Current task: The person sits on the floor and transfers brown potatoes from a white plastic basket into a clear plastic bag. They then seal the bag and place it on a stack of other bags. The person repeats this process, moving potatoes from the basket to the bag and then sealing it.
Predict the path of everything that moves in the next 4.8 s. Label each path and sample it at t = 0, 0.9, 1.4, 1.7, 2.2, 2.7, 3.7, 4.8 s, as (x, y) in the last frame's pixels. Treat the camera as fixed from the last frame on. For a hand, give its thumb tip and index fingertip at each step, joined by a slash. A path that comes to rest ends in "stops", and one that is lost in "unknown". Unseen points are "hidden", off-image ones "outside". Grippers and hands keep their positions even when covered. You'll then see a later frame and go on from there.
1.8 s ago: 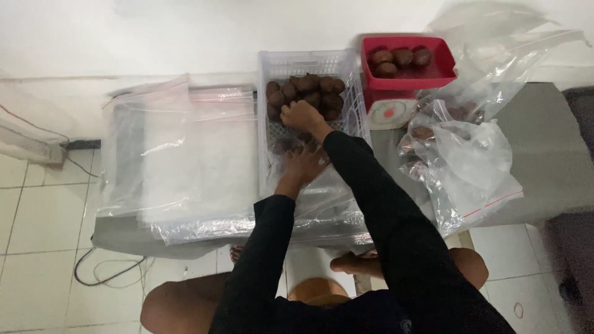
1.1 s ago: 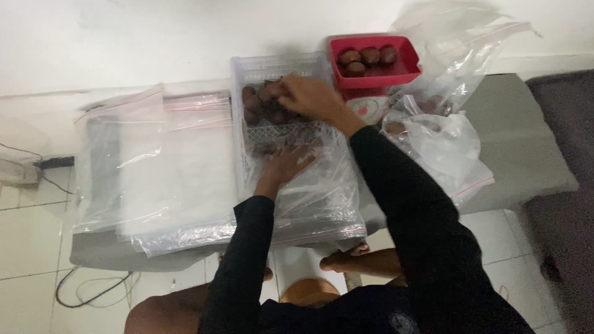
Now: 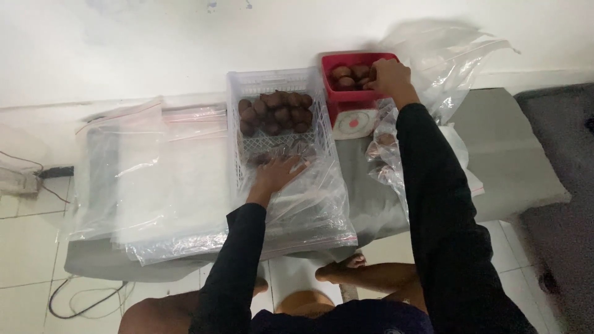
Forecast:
brown potato: hidden hidden hidden hidden hidden (333, 61) (382, 82) (382, 88)
right hand: (364, 84)/(373, 75) (337, 59)/(338, 57) (293, 110)/(297, 105) (289, 101)/(298, 101) (293, 96)/(296, 97) (322, 74)/(335, 48) (377, 80)/(394, 71) (387, 84)/(391, 75)

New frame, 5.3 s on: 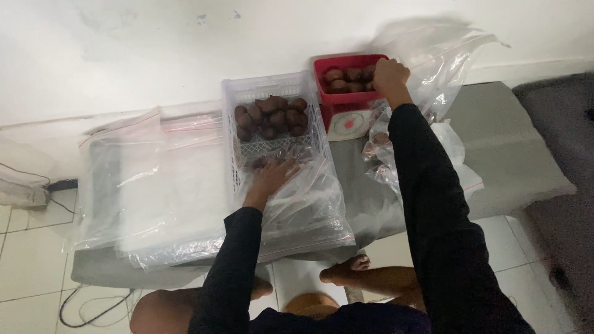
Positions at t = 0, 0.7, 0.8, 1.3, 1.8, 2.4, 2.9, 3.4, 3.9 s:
left hand: (299, 169)/(294, 158) (306, 177)/(296, 161) (305, 173)/(292, 157) (274, 191)/(269, 174) (281, 221)/(273, 199) (240, 249)/(230, 232) (226, 230)/(214, 214) (184, 172)/(168, 160) (177, 197)/(157, 191)
right hand: (378, 80)/(382, 69) (293, 132)/(296, 125) (294, 155)/(291, 143) (319, 207)/(311, 177) (290, 210)/(288, 181) (328, 245)/(322, 204) (301, 155)/(305, 141) (297, 168)/(299, 153) (297, 166)/(303, 155)

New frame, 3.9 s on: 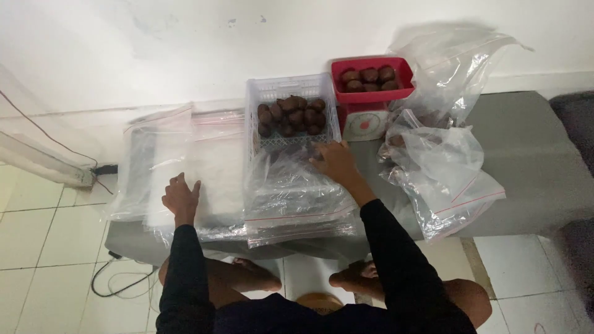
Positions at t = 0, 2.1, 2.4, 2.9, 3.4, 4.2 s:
empty clear zip bag: (154, 165) (310, 124) (305, 177) (312, 168) (307, 165) (305, 168)
right hand: (309, 158)/(316, 149) (363, 165)/(364, 156) (359, 174)/(357, 165) (372, 202)/(386, 193) (368, 210)/(364, 194) (370, 189)/(372, 182)

